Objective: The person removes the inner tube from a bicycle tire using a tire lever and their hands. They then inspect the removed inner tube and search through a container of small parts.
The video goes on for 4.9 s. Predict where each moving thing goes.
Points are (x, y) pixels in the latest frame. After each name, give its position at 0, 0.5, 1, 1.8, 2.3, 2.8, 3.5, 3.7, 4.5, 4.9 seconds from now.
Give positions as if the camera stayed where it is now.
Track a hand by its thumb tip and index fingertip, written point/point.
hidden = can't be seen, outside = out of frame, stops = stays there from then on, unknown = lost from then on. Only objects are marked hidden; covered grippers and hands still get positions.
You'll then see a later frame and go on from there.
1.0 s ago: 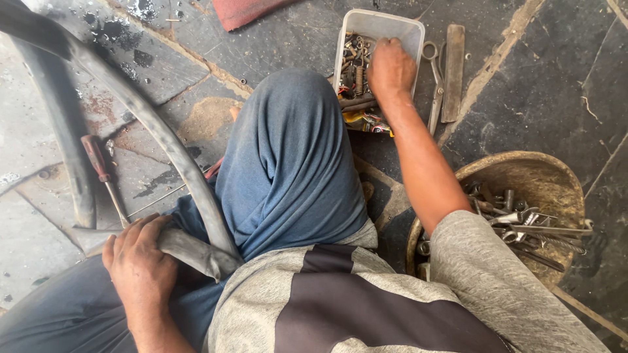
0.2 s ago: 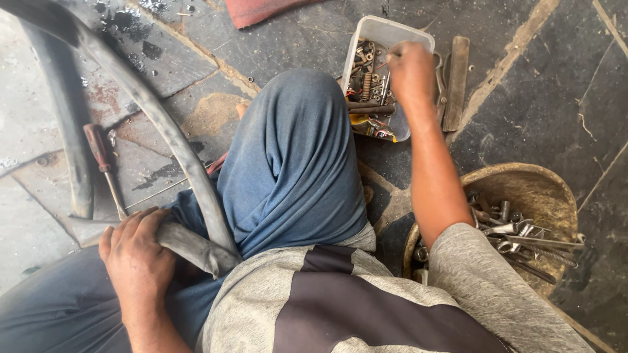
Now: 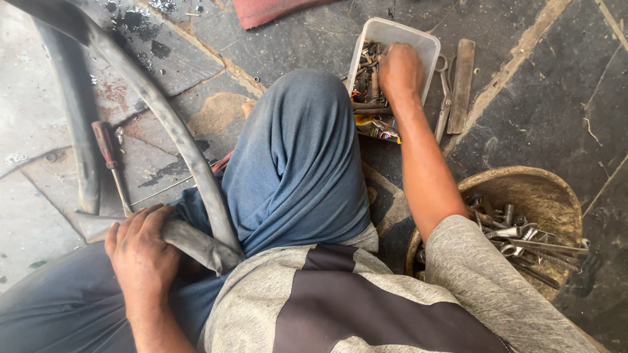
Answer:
grey rubber inner tube: (162, 111) (163, 107) (163, 107) (168, 108) (159, 81) (112, 75) (130, 22) (137, 20) outside outside
small metal valve parts: hidden hidden hidden hidden (405, 42) outside outside outside (109, 100) (105, 100)
left hand: (165, 231)/(170, 207) (162, 233)/(171, 204) (164, 231)/(172, 204) (173, 226)/(178, 200) (176, 204)/(179, 187) (185, 238)/(202, 208) (35, 121)/(51, 101) (120, 124)/(62, 86) (73, 113)/(55, 105) (79, 122)/(52, 106)
right hand: (387, 57)/(388, 59) (396, 62)/(403, 63) (374, 64)/(370, 59) (371, 58)/(374, 46) (412, 37)/(411, 28) outside outside outside (111, 97)/(120, 96) (102, 99)/(111, 96)

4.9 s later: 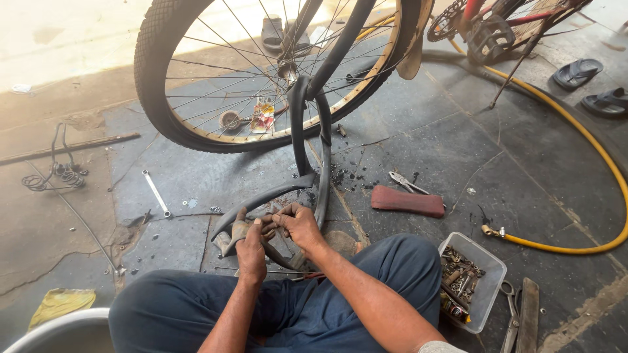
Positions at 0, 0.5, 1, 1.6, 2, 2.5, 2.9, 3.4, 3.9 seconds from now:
grey rubber inner tube: (325, 178) (326, 179) (326, 179) (324, 181) (322, 193) (326, 178) (325, 189) stops
small metal valve parts: (272, 219) (270, 219) (260, 230) (262, 231) (258, 235) stops
left hand: (257, 221)/(245, 209) (257, 221)/(248, 207) (241, 218)/(236, 208) (236, 218)/(237, 204) (236, 222)/(241, 207) (225, 222)/(239, 208) (230, 223)/(244, 210) (232, 224)/(247, 211) (235, 223)/(251, 211)
right hand: (272, 217)/(276, 218) (273, 216)/(276, 219) (266, 228)/(261, 227) (266, 228)/(261, 223) (261, 236)/(262, 233) (301, 196)/(298, 194) (266, 228)/(264, 227) (259, 239)/(267, 236) (258, 240)/(269, 238)

